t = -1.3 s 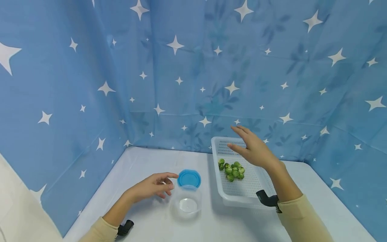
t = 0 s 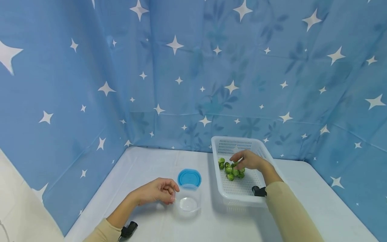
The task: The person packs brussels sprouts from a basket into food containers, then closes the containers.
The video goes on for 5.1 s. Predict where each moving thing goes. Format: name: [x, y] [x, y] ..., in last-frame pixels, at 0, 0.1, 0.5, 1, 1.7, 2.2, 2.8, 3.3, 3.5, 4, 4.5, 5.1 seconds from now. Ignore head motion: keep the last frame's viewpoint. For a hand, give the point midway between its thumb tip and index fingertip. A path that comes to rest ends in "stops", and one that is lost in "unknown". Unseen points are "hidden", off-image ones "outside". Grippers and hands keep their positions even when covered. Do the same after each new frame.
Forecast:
round green brussels sprout: [236, 173] [236, 173] [236, 173] [234, 170] [226, 146] [216, 149] [202, 163] [195, 171] [192, 176] [189, 184] [185, 194] [185, 199]
right hand: [236, 165] [236, 167] [238, 173] [237, 170] [228, 146] [218, 149] [205, 162] [196, 171] [192, 176] [190, 186] [186, 193] [184, 198]

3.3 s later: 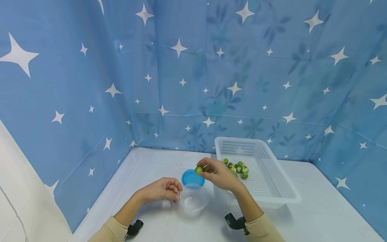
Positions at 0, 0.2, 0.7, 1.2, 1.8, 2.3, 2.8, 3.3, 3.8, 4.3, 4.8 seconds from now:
round green brussels sprout: [199, 170] [195, 175] [192, 183] [189, 193] [189, 198] stops
right hand: [200, 171] [196, 175] [194, 185] [189, 192] [188, 197] [188, 198] [188, 198] [188, 199] [189, 197] [192, 187] [196, 170]

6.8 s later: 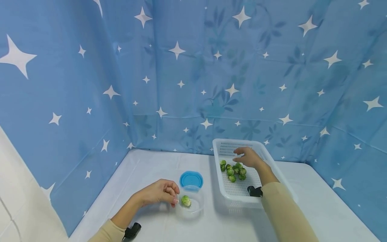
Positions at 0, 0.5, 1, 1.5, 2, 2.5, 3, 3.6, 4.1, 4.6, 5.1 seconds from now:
pale yellow-green brussels sprout: [242, 171] [242, 171] [242, 171] [242, 171] [242, 171] [243, 171] [242, 168] [233, 154] [222, 155] [218, 160] [211, 166]
right hand: [237, 156] [239, 160] [241, 163] [243, 167] [245, 170] [245, 170] [245, 167] [234, 151] [222, 152] [218, 160] [212, 166]

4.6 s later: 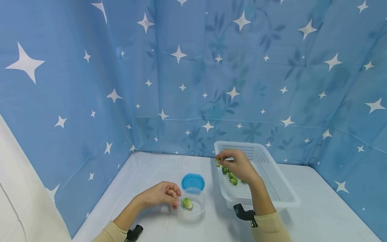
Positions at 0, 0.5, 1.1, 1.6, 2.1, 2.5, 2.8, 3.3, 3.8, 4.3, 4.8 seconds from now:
pale yellow-green brussels sprout: [218, 162] [212, 167] [202, 175] [197, 186] [195, 191] [193, 195] [194, 197] [193, 200] stops
right hand: [219, 162] [213, 168] [203, 176] [198, 186] [196, 192] [194, 195] [195, 196] [194, 199] [194, 201] [195, 201] [197, 200]

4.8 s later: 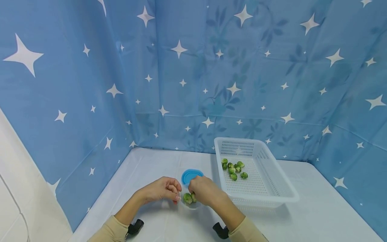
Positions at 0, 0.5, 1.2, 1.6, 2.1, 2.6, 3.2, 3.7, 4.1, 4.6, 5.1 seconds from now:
right hand: [197, 195] [196, 195] [194, 190] [193, 182] [202, 163] [217, 151] [227, 146] [231, 147] [231, 150] [233, 157] [232, 162]

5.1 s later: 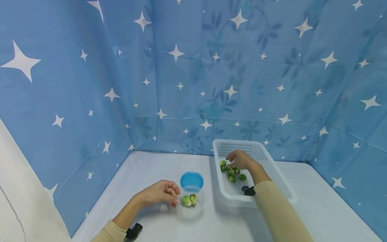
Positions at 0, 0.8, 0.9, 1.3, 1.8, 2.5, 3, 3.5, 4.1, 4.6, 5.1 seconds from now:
green brussels sprout: [230, 172] [230, 172] [230, 172] [231, 172] [231, 173] [231, 173] [230, 168] [227, 159] [226, 150] [218, 150] [211, 153]
right hand: [230, 164] [232, 172] [232, 172] [232, 173] [232, 173] [232, 174] [231, 169] [228, 160] [225, 151] [219, 151] [211, 156]

